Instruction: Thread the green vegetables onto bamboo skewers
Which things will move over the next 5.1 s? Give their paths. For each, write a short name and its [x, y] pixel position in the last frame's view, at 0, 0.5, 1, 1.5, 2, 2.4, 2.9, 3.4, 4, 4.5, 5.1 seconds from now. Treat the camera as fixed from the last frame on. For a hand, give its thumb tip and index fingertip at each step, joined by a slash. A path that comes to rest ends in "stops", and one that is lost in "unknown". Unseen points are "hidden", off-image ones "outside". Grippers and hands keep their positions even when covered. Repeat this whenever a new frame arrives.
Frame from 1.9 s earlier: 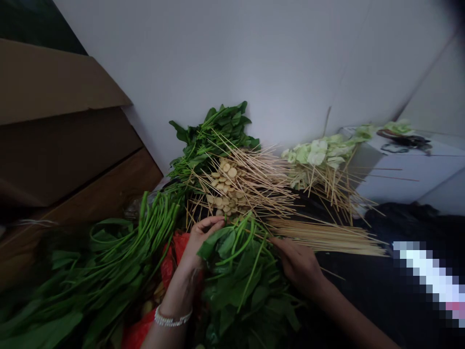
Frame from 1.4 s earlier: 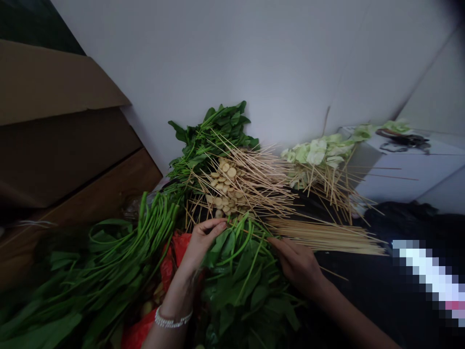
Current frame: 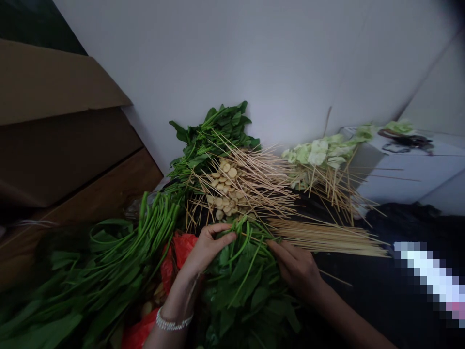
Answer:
bamboo skewer with leafy greens: [248, 238] [250, 239] [249, 240] [230, 232] [227, 192] [215, 54] [207, 126] [206, 126] [202, 125] stops
left hand: [237, 232]/[235, 229] [242, 236]/[241, 237] [243, 238]/[243, 239] [218, 221]/[218, 223] [197, 211]/[226, 215] [222, 222]/[233, 223] [225, 224]/[234, 227] [226, 224]/[233, 228] [227, 222]/[233, 223] [241, 233]/[247, 231] [247, 241]/[251, 241]
right hand: [281, 253]/[266, 244] [277, 254]/[265, 248] [276, 254]/[264, 250] [281, 254]/[271, 249] [283, 231]/[272, 233] [246, 128]/[239, 120] [226, 140]/[229, 134] [231, 142]/[232, 134] [248, 150]/[246, 145] [274, 225]/[269, 227] [304, 229]/[300, 231]

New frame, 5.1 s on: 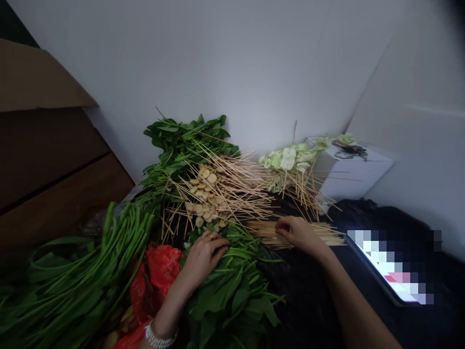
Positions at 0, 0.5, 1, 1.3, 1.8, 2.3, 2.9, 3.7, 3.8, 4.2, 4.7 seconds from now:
bamboo skewer: hidden hidden hidden [285, 234] [270, 234] [252, 241] [255, 238] [252, 244] [252, 244] [253, 250] [271, 225]
curved green stem: hidden hidden [218, 232] [215, 222] [208, 237] [209, 242] [201, 230] [216, 238] [217, 238] [221, 240] [251, 228]
left hand: [227, 247]/[231, 246] [220, 237]/[227, 232] [224, 236]/[225, 233] [217, 230]/[218, 223] [211, 231]/[214, 228] [214, 233]/[219, 229] [204, 230]/[199, 213] [221, 239]/[219, 231] [221, 239]/[219, 232] [225, 243]/[223, 237] [233, 244]/[233, 242]
right hand: [280, 229]/[277, 232] [276, 239]/[273, 244] [274, 236]/[271, 237] [273, 237]/[265, 232] [260, 236]/[251, 229] [246, 243]/[234, 234] [248, 241]/[239, 232] [247, 246]/[235, 235] [246, 247]/[235, 236] [244, 251]/[233, 243] [268, 222]/[261, 219]

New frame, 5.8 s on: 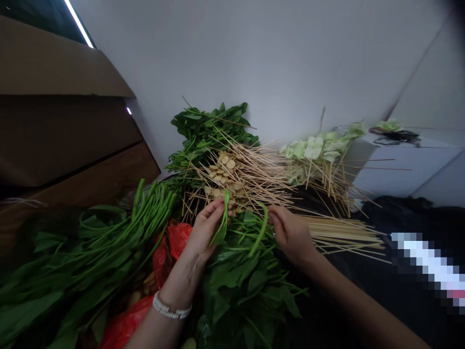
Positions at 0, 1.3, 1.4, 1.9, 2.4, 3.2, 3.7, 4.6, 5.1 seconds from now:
bamboo skewer: [280, 215] [273, 231] [274, 230] [290, 209] [290, 210] [278, 226] [275, 228] [275, 223] [296, 201]
curved green stem: [262, 230] [244, 235] [247, 232] [266, 208] [266, 205] [249, 231] hidden hidden hidden
green vegetable stem: [224, 218] [241, 232] [244, 229] [264, 205] [264, 202] [245, 228] hidden hidden hidden
leafy green sprig: hidden hidden hidden hidden [253, 241] [233, 216] [242, 221] [243, 217] [275, 187]
left hand: [229, 206]/[227, 201] [251, 221]/[248, 219] [250, 219]/[248, 216] [266, 264]/[257, 253] [250, 232]/[251, 233] [226, 206]/[223, 203] [236, 211]/[235, 206] [233, 209]/[230, 204] [248, 252]/[247, 247]
right hand: [272, 216]/[265, 213] [262, 230]/[252, 225] [264, 226]/[255, 222] [284, 205]/[277, 205] [283, 206]/[276, 205] [269, 224]/[260, 219] [262, 226]/[255, 223] [268, 220]/[261, 217] [291, 200]/[285, 200]

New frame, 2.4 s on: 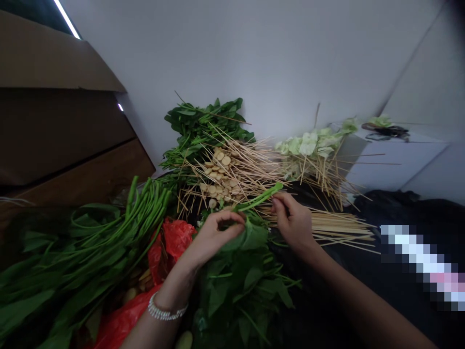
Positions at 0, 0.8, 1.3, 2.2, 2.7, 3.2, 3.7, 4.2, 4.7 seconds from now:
bamboo skewer: [283, 205] [272, 220] [269, 222] [269, 218] [290, 196] [275, 210] [263, 223] stops
curved green stem: [260, 201] [243, 226] hidden hidden hidden hidden hidden hidden hidden
green vegetable stem: [258, 198] [239, 223] hidden hidden hidden hidden hidden hidden hidden
leafy green sprig: [247, 236] [228, 211] [236, 216] [237, 213] [269, 182] [250, 203] [227, 223] hidden hidden
broad-leaf green sprig: hidden hidden hidden hidden hidden [209, 216] [211, 216] [227, 224] [229, 224]
left hand: [244, 227]/[245, 228] [220, 202]/[218, 199] [231, 207]/[229, 202] [228, 204]/[225, 200] [243, 246]/[242, 242] [214, 198]/[215, 198] [217, 199]/[217, 199] [227, 207]/[224, 199] [231, 211]/[229, 210]
right hand: [276, 201]/[270, 200] [263, 218]/[254, 214] [257, 221]/[250, 218] [262, 214]/[256, 212] [285, 195]/[279, 195] [268, 212]/[264, 219] [255, 224]/[246, 222] stops

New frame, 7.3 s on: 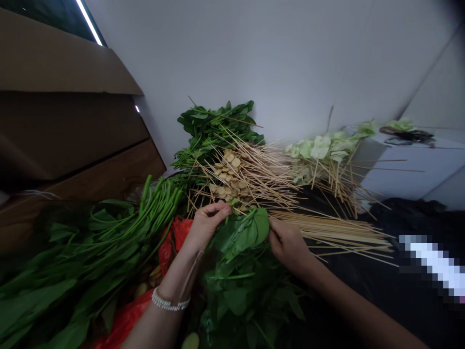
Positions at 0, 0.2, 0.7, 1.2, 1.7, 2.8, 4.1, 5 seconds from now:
bamboo skewer: [272, 227] [272, 227] [272, 228] [308, 200] [306, 201] [275, 223] hidden [287, 214]
broad-leaf green sprig: [250, 231] [250, 231] [250, 233] [303, 192] [301, 193] [250, 229] hidden [265, 224]
slender leafy green sprig: [225, 223] [226, 223] [233, 230] [276, 185] [274, 186] hidden hidden hidden
green vegetable stem: hidden hidden hidden hidden hidden [227, 214] hidden [239, 215]
left hand: [235, 208]/[231, 209] [235, 209]/[231, 211] [241, 215]/[238, 216] [234, 207]/[238, 206] [253, 234]/[255, 233] [233, 207]/[235, 202] [235, 208]/[238, 210] [229, 205]/[227, 203]
right hand: [270, 229]/[267, 238] [270, 230]/[267, 239] [268, 231]/[264, 240] [301, 201]/[295, 211] [296, 200]/[293, 214] [271, 227]/[267, 234] unknown

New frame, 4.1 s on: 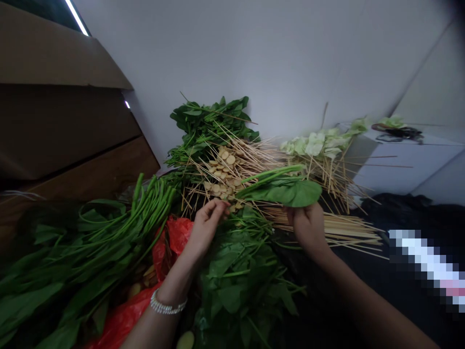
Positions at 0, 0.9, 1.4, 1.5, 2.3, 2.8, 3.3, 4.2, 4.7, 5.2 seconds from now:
bamboo skewer: hidden [280, 211] [266, 217] [266, 217] [265, 218] [265, 218] [270, 215] [291, 205] [288, 205] [287, 205]
broad-leaf green sprig: hidden [259, 221] [245, 231] [245, 231] [244, 231] [244, 232] [248, 221] [279, 201] [276, 202] [275, 203]
green vegetable stem: hidden [233, 213] [225, 224] [226, 224] [226, 224] [228, 225] hidden hidden hidden hidden
leafy green sprig: hidden [217, 223] [217, 223] [217, 223] [219, 224] [220, 227] [217, 208] [246, 196] [243, 198] [242, 199]
left hand: [229, 206]/[233, 208] [223, 203]/[221, 201] [225, 205]/[222, 201] [224, 205]/[223, 201] [226, 206]/[224, 205] [231, 209]/[229, 208] [225, 206]/[217, 191] [256, 239]/[262, 234] [253, 242]/[258, 235] [255, 247]/[259, 241]

